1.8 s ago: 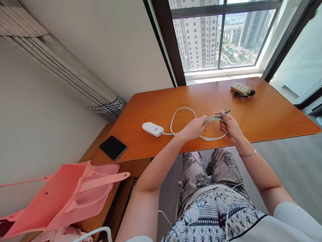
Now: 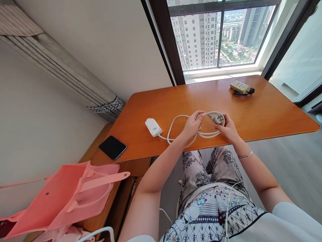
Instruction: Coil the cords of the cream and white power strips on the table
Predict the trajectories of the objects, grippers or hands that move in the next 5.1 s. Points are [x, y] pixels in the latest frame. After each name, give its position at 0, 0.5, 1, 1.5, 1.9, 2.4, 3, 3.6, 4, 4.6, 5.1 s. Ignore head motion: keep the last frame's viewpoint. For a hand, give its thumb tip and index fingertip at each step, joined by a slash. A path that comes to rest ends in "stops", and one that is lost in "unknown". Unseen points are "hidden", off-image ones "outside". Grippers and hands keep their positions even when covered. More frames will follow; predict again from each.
white power strip with cord: [153, 127] [154, 127] [154, 128] [154, 127] [155, 127] [155, 127] [150, 132] [149, 145] [152, 148] stops
left hand: [207, 114]/[206, 115] [209, 118]/[208, 119] [210, 121]/[209, 123] [206, 113]/[203, 115] [210, 115]/[207, 121] [189, 97]/[190, 109] [192, 107]/[192, 120] [203, 113]/[200, 123] [207, 119]/[202, 127] [206, 120]/[201, 125] [204, 124]/[204, 113]
right hand: [213, 126]/[218, 119] [219, 120]/[219, 111] [221, 118]/[220, 109] [224, 114]/[220, 121] [223, 112]/[224, 124] [206, 137]/[200, 149] [224, 112]/[220, 113] [214, 123]/[216, 121] [211, 127]/[212, 121] [214, 126]/[213, 120] [219, 132]/[217, 131]

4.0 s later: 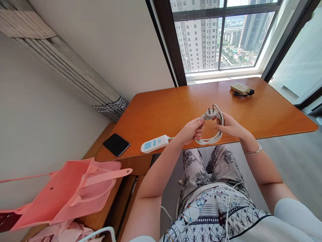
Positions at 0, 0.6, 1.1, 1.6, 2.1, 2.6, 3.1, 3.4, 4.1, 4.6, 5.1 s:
white power strip with cord: [154, 144] [155, 143] [155, 143] [156, 143] [156, 146] [163, 146] [182, 144] [195, 143] [229, 141] [227, 134] [218, 148]
left hand: [207, 117]/[202, 125] [207, 118]/[202, 123] [204, 122]/[205, 112] [206, 123]/[211, 118] [209, 112]/[203, 115] [191, 98]/[185, 107] [198, 111]/[197, 118] [202, 119]/[204, 123] [209, 84]/[216, 96] [192, 77]/[196, 86] [187, 84]/[189, 94]
right hand: [212, 126]/[213, 120] [214, 124]/[213, 119] [219, 130]/[217, 129] [222, 131]/[219, 131] [219, 118]/[214, 116] [214, 132]/[211, 133] [219, 130]/[212, 125] [217, 139]/[209, 126] [190, 76]/[190, 77] [188, 67]/[192, 69] [198, 82]/[195, 78]

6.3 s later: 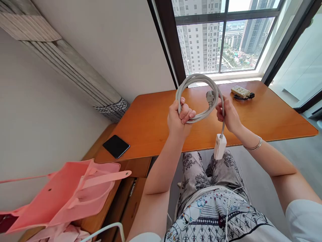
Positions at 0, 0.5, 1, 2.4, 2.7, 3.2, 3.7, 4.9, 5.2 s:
white power strip with cord: [220, 147] [214, 147] [208, 145] [186, 119] [188, 114] [205, 146] [194, 124] [194, 118] [189, 117]
left hand: [176, 94]/[181, 103] [175, 97]/[183, 108] [178, 101]/[190, 112] [194, 118]/[188, 110] [197, 114]/[193, 109] [216, 147]/[204, 134] [197, 125]/[203, 123] [200, 121]/[192, 120] [199, 119]/[190, 119]
right hand: [224, 99]/[214, 99] [214, 100]/[209, 108] [217, 93]/[207, 101] [221, 106]/[219, 110] [216, 116]/[213, 117] [213, 111]/[211, 116] [218, 113]/[215, 116] [214, 127]/[208, 127] [202, 134]/[206, 128]

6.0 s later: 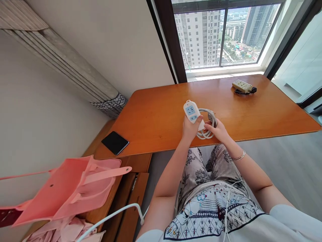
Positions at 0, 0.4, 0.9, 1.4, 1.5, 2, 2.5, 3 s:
white power strip with cord: [194, 115] [199, 116] [199, 117] [199, 113] [201, 114] [202, 116] [205, 110] [204, 109]
left hand: [202, 115]/[195, 115] [206, 116]/[201, 117] [208, 118]/[202, 119] [206, 118]/[198, 115] [207, 118]/[199, 115] [204, 116]/[201, 113] [197, 111]/[200, 115] [195, 111]/[199, 112]
right hand: [203, 125]/[208, 122] [208, 126]/[217, 131] [202, 115]/[206, 122] [209, 115]/[212, 118] [206, 114]/[207, 116] [200, 112]/[206, 112] [205, 105]/[209, 105] [202, 104]/[210, 104]

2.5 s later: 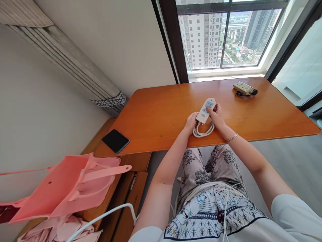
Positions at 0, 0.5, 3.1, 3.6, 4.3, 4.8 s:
white power strip with cord: [206, 110] [205, 109] [258, 103] [251, 103] [223, 113] [223, 119]
left hand: [198, 111]/[200, 115] [196, 111]/[200, 112] [206, 126]/[209, 123] [211, 126]/[214, 123] [222, 120]/[219, 109] [222, 116]/[220, 115]
right hand: [206, 106]/[210, 105] [203, 105]/[211, 105] [249, 112]/[260, 103] [255, 115]/[256, 110] [232, 114]/[227, 105] [224, 111]/[221, 106]

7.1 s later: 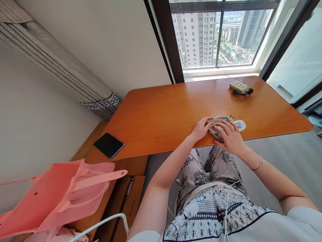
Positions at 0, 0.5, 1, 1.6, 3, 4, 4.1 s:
white power strip with cord: [234, 127] [234, 125] [234, 125] [234, 124] [240, 125] [271, 113] [271, 113]
left hand: [211, 123]/[214, 118] [211, 120]/[213, 118] [218, 128]/[217, 123] [218, 126]/[218, 124] [212, 118]/[215, 121] [207, 119]/[210, 119] [206, 118]/[208, 116]
right hand: [215, 140]/[213, 128] [217, 137]/[216, 134] [216, 140]/[218, 136] [219, 143]/[221, 138] [220, 137]/[223, 135] [221, 125]/[221, 120] [213, 124]/[211, 120]

